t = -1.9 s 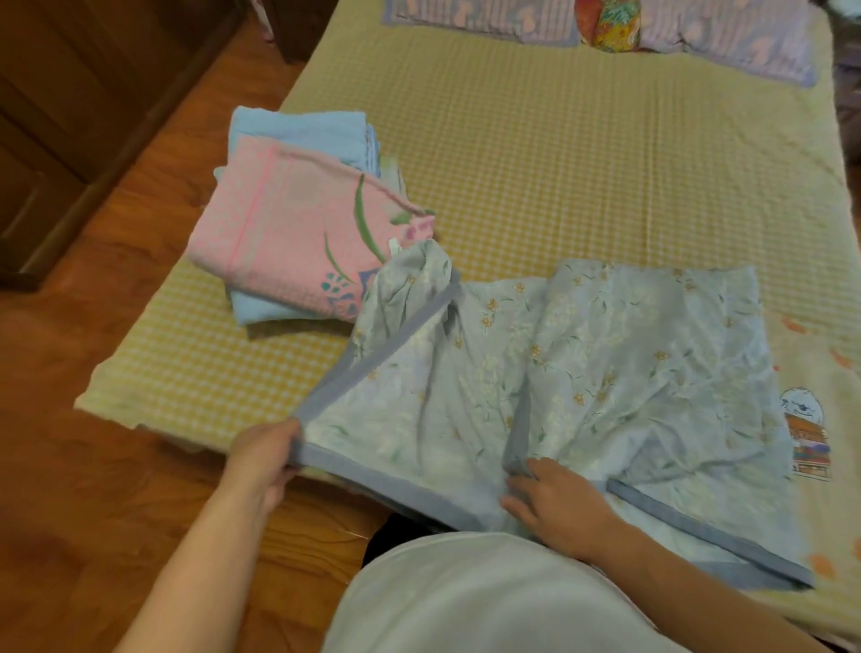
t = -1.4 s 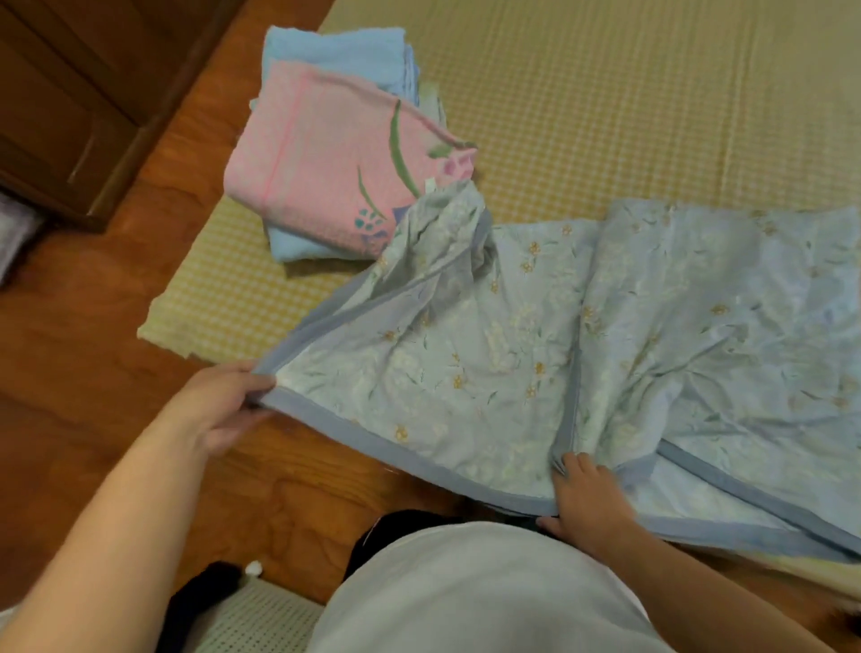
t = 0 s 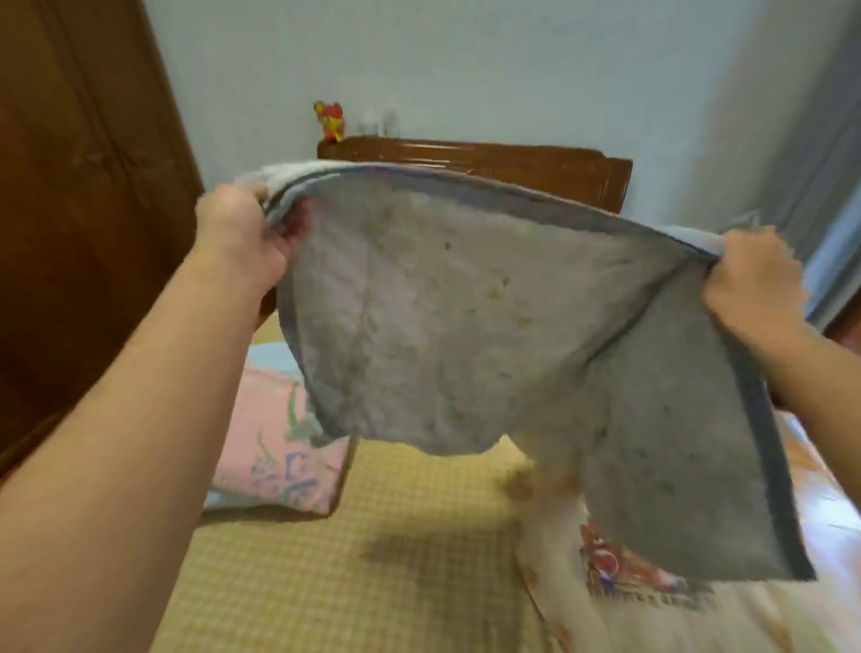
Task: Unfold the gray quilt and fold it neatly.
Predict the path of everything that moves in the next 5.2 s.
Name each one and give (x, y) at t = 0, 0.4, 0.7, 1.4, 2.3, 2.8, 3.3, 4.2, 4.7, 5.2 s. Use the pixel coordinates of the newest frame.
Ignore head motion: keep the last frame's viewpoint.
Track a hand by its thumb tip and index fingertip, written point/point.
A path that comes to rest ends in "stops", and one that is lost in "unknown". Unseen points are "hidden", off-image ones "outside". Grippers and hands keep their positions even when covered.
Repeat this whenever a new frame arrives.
gray floral quilt: (525, 323) (482, 426) (510, 574) (502, 536) (490, 536) (475, 509) (466, 556) (447, 606) (443, 584) (413, 574)
left hand: (280, 200)/(293, 180) (288, 554)/(295, 572) outside (469, 612)/(484, 607) (370, 585)/(399, 578) (306, 448)/(309, 447) (254, 557)/(254, 562) outside (244, 623)/(259, 600) (242, 533)/(246, 520)
right hand: (734, 261)/(733, 254) (628, 468)/(619, 458) (655, 651)/(641, 644) outside/(461, 615) outside outside outside outside outside outside

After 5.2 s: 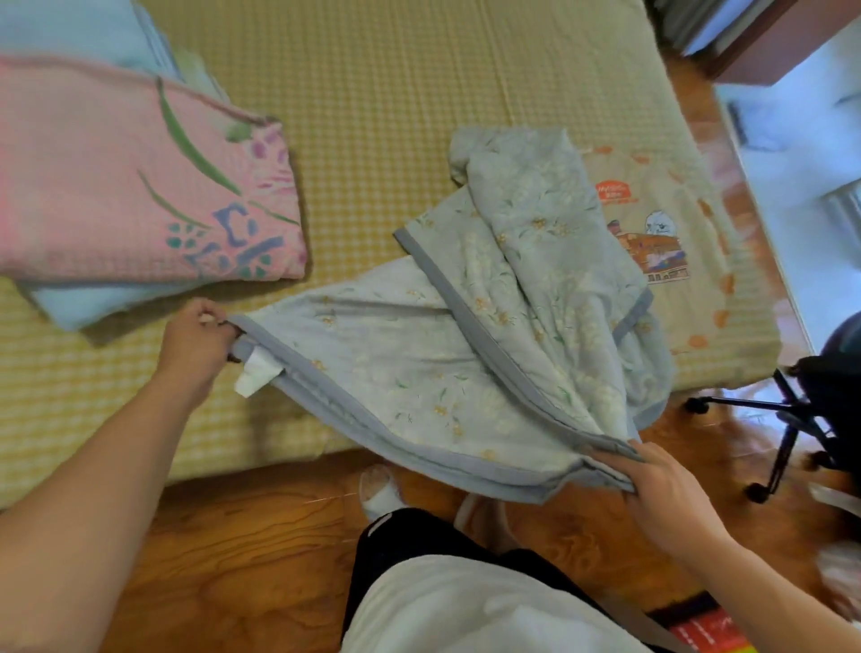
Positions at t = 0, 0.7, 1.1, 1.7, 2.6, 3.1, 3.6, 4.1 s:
gray floral quilt: (498, 330) (486, 351) (524, 363) (638, 379) (606, 381) (746, 418) (634, 400) (656, 401)
left hand: (227, 336)/(227, 321) (423, 469)/(442, 525) (474, 500)/(463, 488) (427, 561)/(416, 537) outside/(438, 650) (550, 593)/(564, 557) (581, 591)/(576, 549) (584, 556)/(591, 518)
right hand: (625, 490)/(586, 452) (506, 520)/(474, 495) (500, 553)/(472, 511) (853, 46)/(859, 43) (666, 353)/(660, 361) (694, 431)/(675, 448) (594, 573)/(540, 554) (631, 617)/(562, 537)

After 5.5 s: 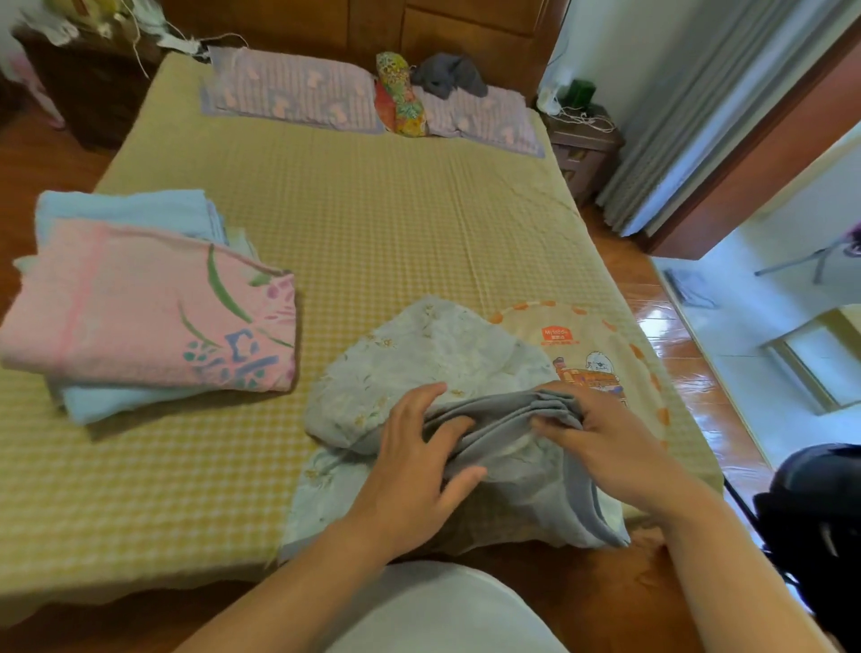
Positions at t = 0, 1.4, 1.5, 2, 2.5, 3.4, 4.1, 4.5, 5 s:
gray floral quilt: (464, 397) (453, 411) (450, 414) (461, 410) (469, 413) (477, 416) (514, 412) (559, 391) (637, 388)
left hand: (481, 462)/(467, 424) (443, 498)/(442, 501) (438, 507)/(441, 513) (486, 448)/(482, 419) (427, 446)/(450, 443) (443, 476)/(439, 503) (473, 450)/(451, 473) (548, 402)/(536, 421) (563, 420)/(554, 405)
right hand: (528, 416)/(517, 415) (553, 367)/(539, 356) (552, 368)/(539, 357) (523, 398)/(506, 388) (571, 370)/(559, 353) (589, 344)/(578, 338) (638, 314)/(640, 326) (629, 317)/(624, 295) (677, 333)/(701, 342)

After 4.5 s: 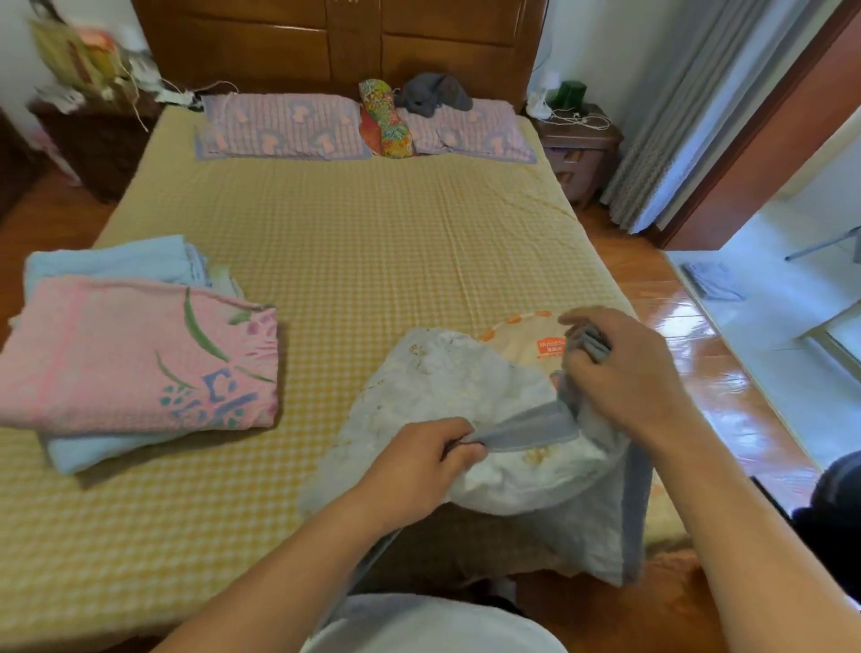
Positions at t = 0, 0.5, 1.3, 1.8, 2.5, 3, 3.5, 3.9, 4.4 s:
gray floral quilt: (491, 431) (594, 417) (599, 380) (577, 375) (577, 374) (567, 388) (571, 388) stops
left hand: (483, 443)/(470, 465) (519, 454)/(507, 439) (477, 500)/(499, 424) (561, 437)/(516, 437) (510, 441)/(513, 450) (527, 463)/(503, 470) (527, 450)/(515, 465) (527, 469)/(525, 460) (540, 461)/(539, 463)
right hand: (562, 344)/(557, 319) (632, 352)/(656, 362) (616, 264)/(645, 267) (553, 234)/(590, 235) (565, 253)/(606, 249) (569, 269)/(610, 262) (569, 273)/(610, 266) (575, 272)/(592, 270) (574, 277)/(594, 277)

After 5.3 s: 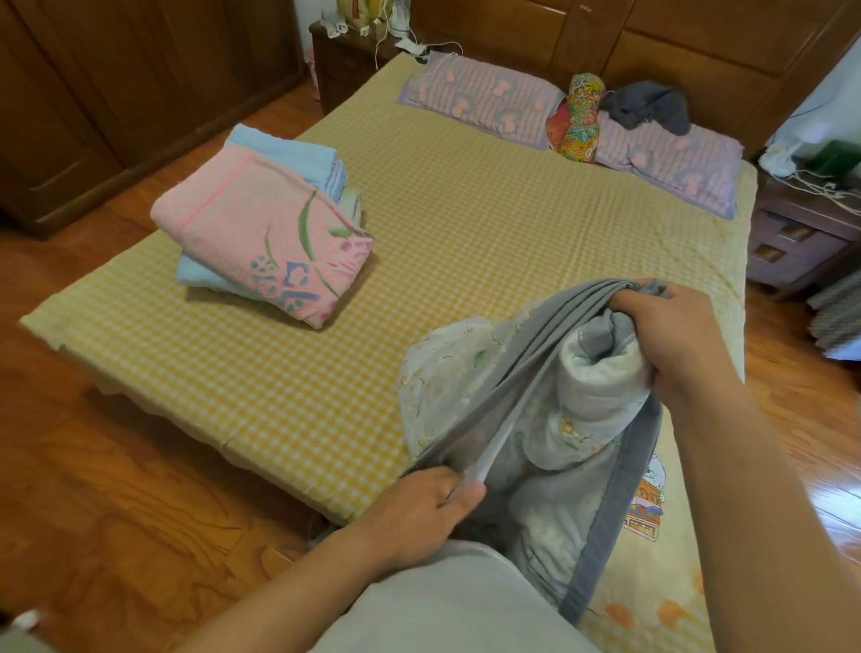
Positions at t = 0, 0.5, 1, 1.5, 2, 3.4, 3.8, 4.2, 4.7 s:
gray floral quilt: (525, 424) (530, 426) (540, 430) (537, 426) (525, 421) (376, 481) (373, 477) (365, 463) (370, 508)
left hand: (480, 479)/(460, 509) (477, 525)/(482, 502) (458, 495)/(452, 494) (464, 501)/(480, 461) (463, 481)/(456, 483) (181, 463)/(183, 485) (194, 486)/(205, 487) (179, 429)/(206, 433) (171, 527)/(179, 534)
right hand: (610, 303)/(618, 304) (607, 313)/(610, 321) (627, 315)/(627, 324) (629, 310)/(639, 315) (601, 299)/(607, 297) outside outside outside/(433, 643) outside

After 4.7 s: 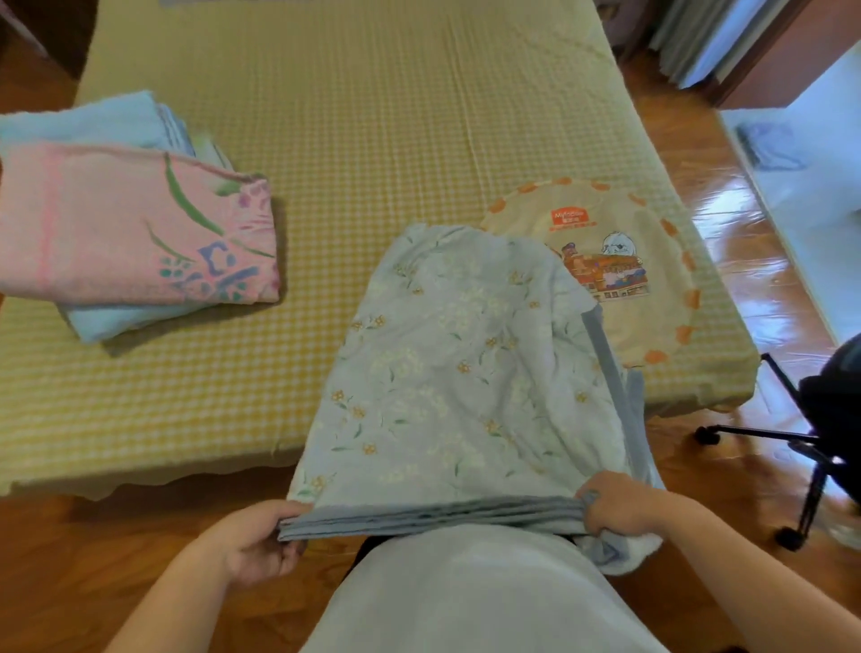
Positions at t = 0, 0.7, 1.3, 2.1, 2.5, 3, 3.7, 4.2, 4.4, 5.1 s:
gray floral quilt: (471, 390) outside (494, 142) (476, 235) (475, 248) (475, 249) (473, 251) (474, 250) (473, 250) (476, 240)

